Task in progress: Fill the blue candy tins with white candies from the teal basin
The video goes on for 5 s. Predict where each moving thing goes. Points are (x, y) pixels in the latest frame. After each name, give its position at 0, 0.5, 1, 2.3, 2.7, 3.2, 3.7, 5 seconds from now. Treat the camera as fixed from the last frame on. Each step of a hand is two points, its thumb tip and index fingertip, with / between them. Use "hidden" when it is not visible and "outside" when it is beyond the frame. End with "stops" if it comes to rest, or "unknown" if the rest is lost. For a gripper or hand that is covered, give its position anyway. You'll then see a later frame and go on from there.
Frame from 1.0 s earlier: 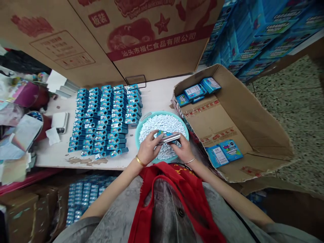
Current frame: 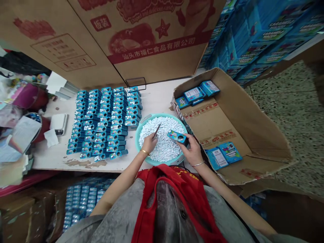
metal scoop: (156, 131) (172, 138) (158, 140) hidden hidden (159, 140) (165, 136) (162, 139)
blue candy tin: (178, 137) (171, 142) (157, 146) (118, 153) stops
blue candy tin: (230, 153) (230, 153) (230, 153) (230, 131) (187, 146) (188, 139) (174, 139) (178, 136)
left hand: (158, 139)/(158, 138) (166, 142)/(170, 136) (157, 150)/(156, 141) unknown
right hand: (178, 142)/(181, 135) (170, 145)/(169, 137) (158, 149)/(158, 140) (224, 134)/(229, 128) (189, 146)/(188, 138) (187, 146)/(191, 137) (178, 145)/(174, 136) (182, 142)/(181, 133)

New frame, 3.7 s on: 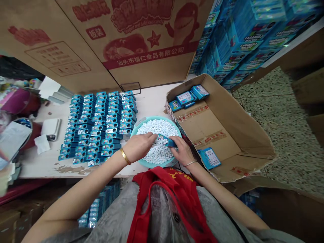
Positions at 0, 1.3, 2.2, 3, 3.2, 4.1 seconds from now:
metal scoop: (158, 138) (156, 141) (148, 141) (159, 141) (162, 139) (154, 139)
blue candy tin: (168, 141) (171, 138) (175, 137) (171, 139) (169, 140) (176, 138)
left hand: (149, 144)/(156, 139) (149, 145)/(151, 142) (143, 145)/(146, 144) (150, 145)/(153, 142) (151, 143)/(155, 142) (153, 146)/(156, 145)
right hand: (172, 146)/(167, 138) (176, 144)/(174, 135) (177, 143)/(176, 135) (176, 146)/(172, 137) (175, 146)/(170, 137) (175, 144)/(179, 136)

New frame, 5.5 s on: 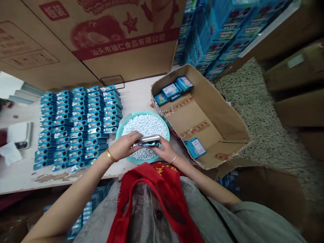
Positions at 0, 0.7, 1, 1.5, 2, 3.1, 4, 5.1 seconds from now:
metal scoop: (149, 139) (98, 139) (105, 136) (108, 135) hidden (142, 141) (130, 139) (149, 139)
blue candy tin: (149, 144) (105, 144) (108, 142) (110, 139) stops
blue candy tin: (195, 148) (196, 136) (205, 127) (165, 144) (162, 179) (163, 139) (159, 138) (156, 140)
left hand: (142, 147)/(144, 138) (100, 148)/(95, 146) (106, 145)/(103, 142) (110, 143)/(108, 137) (136, 157)/(139, 155) (136, 147)/(138, 142) (125, 142)/(129, 141) (137, 143)/(141, 143)
right hand: (151, 146)/(151, 136) (196, 141)/(195, 135) (200, 133)/(206, 126) (170, 140)/(168, 137) (174, 184)/(155, 165) (163, 143)/(164, 137) (162, 143)/(161, 136) (161, 144)/(157, 137)

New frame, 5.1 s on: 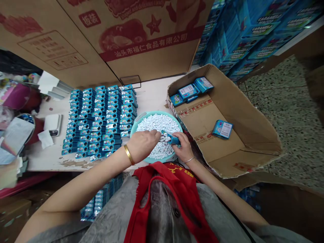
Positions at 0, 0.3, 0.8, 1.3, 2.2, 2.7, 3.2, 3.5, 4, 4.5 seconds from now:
metal scoop: (164, 136) (155, 132) (156, 140) (159, 138) (158, 138) (158, 138) (158, 141) (159, 143) (130, 146) (122, 136)
blue candy tin: (171, 138) (172, 138) (180, 135) (172, 137) (179, 136) (175, 137) (169, 140) (167, 145) (132, 151) (123, 139)
open cardboard box: (223, 122) (223, 122) (223, 122) (223, 122) (223, 122) (223, 122) (223, 122) (223, 122) (223, 122) (214, 123)
left hand: (152, 139)/(156, 140) (144, 136)/(147, 136) (156, 143)/(159, 140) (152, 142)/(154, 139) (159, 143)/(160, 141) (150, 143)/(153, 139) (153, 144)/(154, 145) (152, 150)/(152, 144) (129, 156)/(128, 150) (119, 144)/(119, 139)
right hand: (175, 144)/(171, 136) (176, 142)/(174, 135) (179, 140)/(182, 134) (176, 143)/(174, 135) (179, 140)/(182, 134) (177, 142)/(177, 134) (173, 145)/(170, 138) (166, 149)/(168, 143) (168, 150)/(171, 145) (190, 146)/(192, 150)

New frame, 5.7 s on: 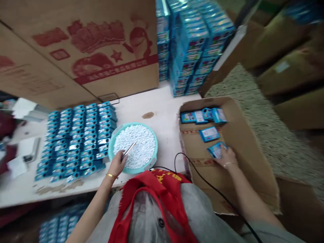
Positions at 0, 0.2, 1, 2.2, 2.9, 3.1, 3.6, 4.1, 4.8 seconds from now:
metal scoop: (129, 149) (120, 166) (136, 153) (130, 150) (138, 152) (131, 151) (130, 149) (128, 154) (127, 152)
blue candy tin: (217, 150) (209, 144) (154, 145) (140, 148) (149, 141) (147, 143) (139, 148) (146, 141) (142, 144)
left hand: (126, 156)/(125, 153) (117, 170)/(119, 167) (137, 156)/(138, 151) (121, 156)/(124, 155) (134, 155)/(135, 150) (125, 157)/(126, 153) (121, 153)/(124, 153) (125, 158)/(127, 156) (121, 157)/(124, 153)
right hand: (210, 157)/(219, 145) (205, 146)/(215, 138) (153, 148)/(157, 143) (145, 152)/(140, 145) (151, 146)/(152, 140) (150, 147)/(148, 141) (145, 151)/(138, 145) (150, 146)/(147, 140) (148, 148)/(142, 142)

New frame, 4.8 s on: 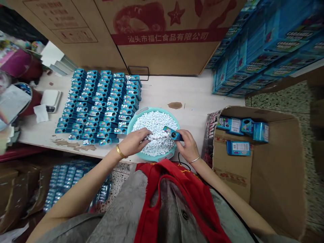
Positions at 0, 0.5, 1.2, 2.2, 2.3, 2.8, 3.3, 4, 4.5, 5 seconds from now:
metal scoop: (157, 136) (156, 138) (155, 139) (168, 134) (167, 138) (108, 139) (119, 133) (146, 140) (149, 140) (153, 137)
blue candy tin: (173, 134) (168, 135) (178, 133) (177, 139) (179, 143) (118, 142) (121, 135) stops
blue candy tin: (238, 148) (238, 148) (238, 148) (238, 148) (238, 148) (246, 150) (228, 136) (187, 151) (171, 158) (175, 152)
left hand: (149, 140)/(152, 137) (157, 138)/(157, 140) (156, 142)/(158, 137) (158, 143)/(162, 131) (159, 143)/(163, 132) (109, 149)/(107, 144) (118, 140)/(118, 135) (141, 145)/(144, 143) (151, 141)/(153, 138) (155, 139)/(156, 135)
right hand: (178, 140)/(175, 132) (173, 142)/(169, 133) (180, 139)/(182, 132) (171, 142)/(170, 134) (170, 143)/(170, 135) (248, 146)/(258, 142) (233, 136)/(236, 136) (189, 155)/(195, 148) (190, 165)/(170, 163) (183, 151)/(166, 142)

